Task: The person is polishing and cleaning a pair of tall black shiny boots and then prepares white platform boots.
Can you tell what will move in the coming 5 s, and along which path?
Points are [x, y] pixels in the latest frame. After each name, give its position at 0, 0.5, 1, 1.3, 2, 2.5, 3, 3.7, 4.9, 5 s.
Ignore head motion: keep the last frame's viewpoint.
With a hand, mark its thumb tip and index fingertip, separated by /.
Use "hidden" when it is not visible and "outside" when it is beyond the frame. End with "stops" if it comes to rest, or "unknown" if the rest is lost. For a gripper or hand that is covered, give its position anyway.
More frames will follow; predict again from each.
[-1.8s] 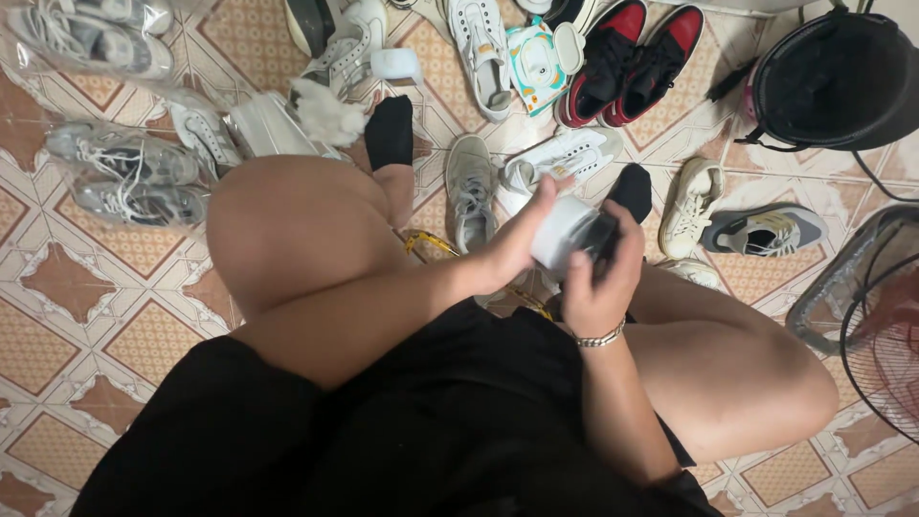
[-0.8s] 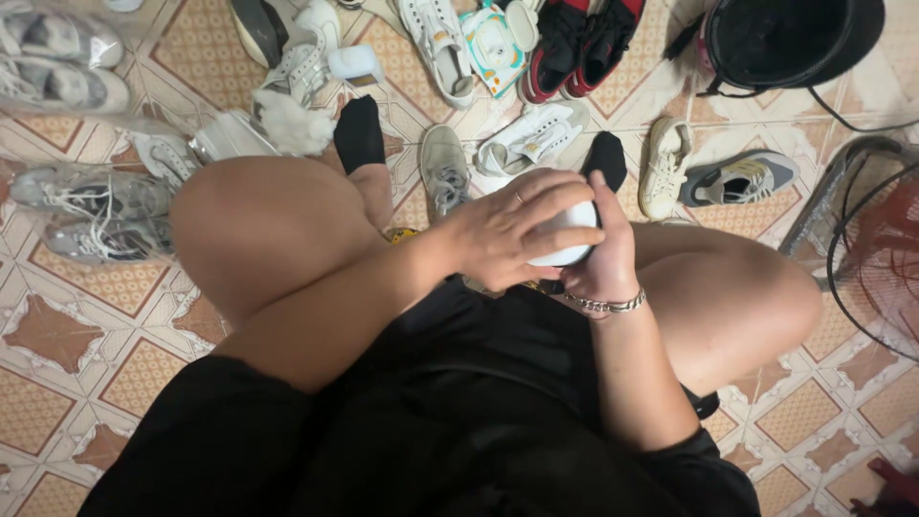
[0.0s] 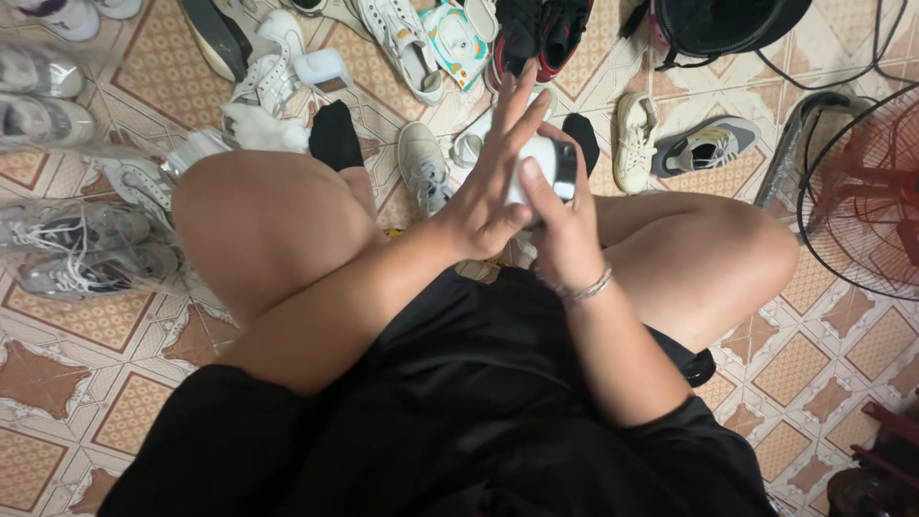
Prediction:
white jar with black lid: [543, 175] [613, 78] [582, 53] [578, 44] stops
white plastic bottle with blue label: [322, 68] [322, 68] [322, 68] [322, 68] [322, 68] [322, 68] [322, 68] outside outside outside
large white cotton wad: [267, 131] hidden hidden hidden hidden [407, 34] outside [99, 80] stops
small white cotton piece: hidden hidden hidden hidden hidden hidden [715, 12] [650, 0] [574, 72] [573, 70]
left hand: [523, 209]/[536, 100] outside outside outside outside [427, 77]/outside outside [324, 28]/[293, 1] outside outside
right hand: [548, 159]/[541, 129] [588, 58]/[631, 56] [560, 54]/[614, 31] [561, 14]/outside [276, 65]/[271, 49] [453, 44]/[443, 1] [744, 33]/[747, 3] [646, 9]/outside [554, 66]/[593, 11] [552, 67]/[593, 8]

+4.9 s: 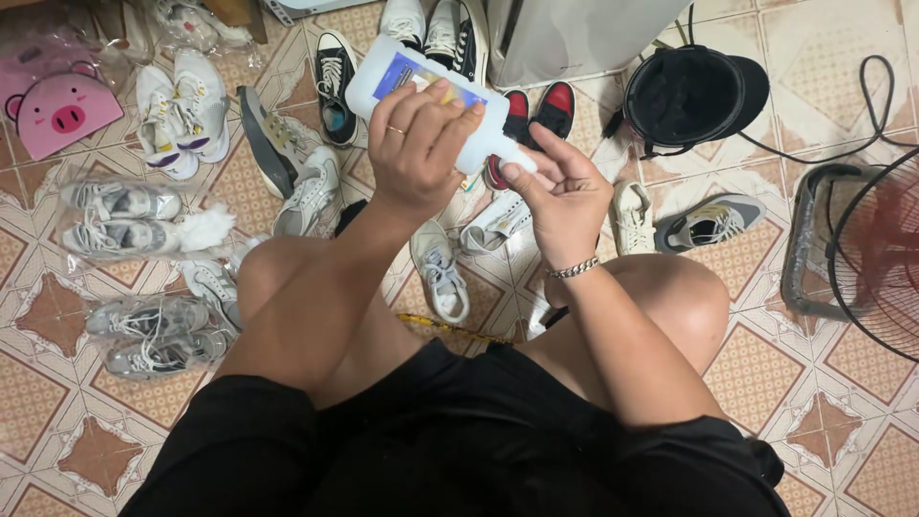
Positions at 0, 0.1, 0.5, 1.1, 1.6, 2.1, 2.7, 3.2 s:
white plastic bottle with blue label: [431, 103] [429, 97] [428, 90] [428, 99] [380, 99] [374, 166] [429, 148] hidden
small white cotton piece: [528, 171] [528, 170] [523, 167] [519, 164] [528, 142] [544, 139] [553, 141] [570, 135]
left hand: [467, 132]/[476, 105] [468, 127]/[478, 106] [471, 133]/[483, 110] [467, 127]/[481, 110] [403, 120]/[368, 87] [388, 170]/[367, 163] outside outside
right hand: [511, 169]/[535, 129] [510, 170]/[535, 127] [507, 170]/[533, 122] [506, 169]/[528, 123] [518, 150]/[539, 115] [528, 142]/[537, 119] [535, 148]/[543, 122] [553, 139]/[558, 118]

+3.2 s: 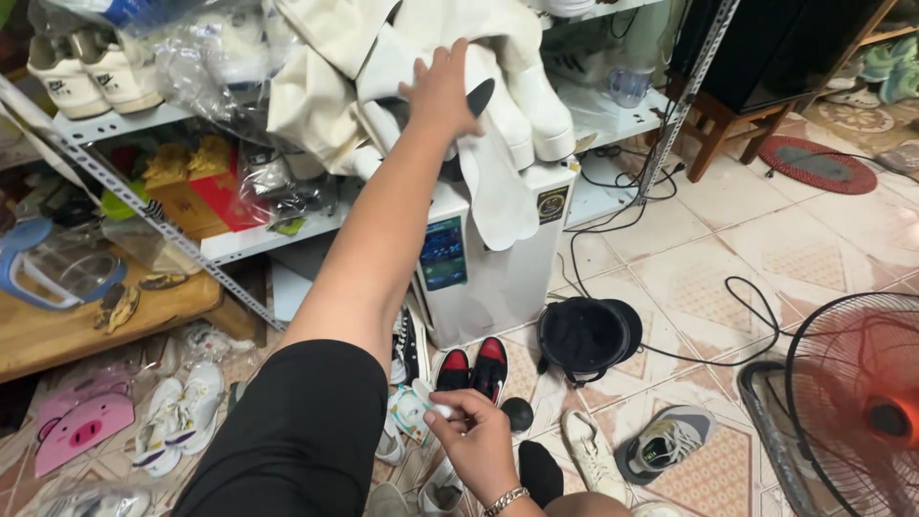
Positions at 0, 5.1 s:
white insole: [497, 190] [501, 143]
right hand: [429, 417]/[431, 399] [475, 154]/[481, 151]

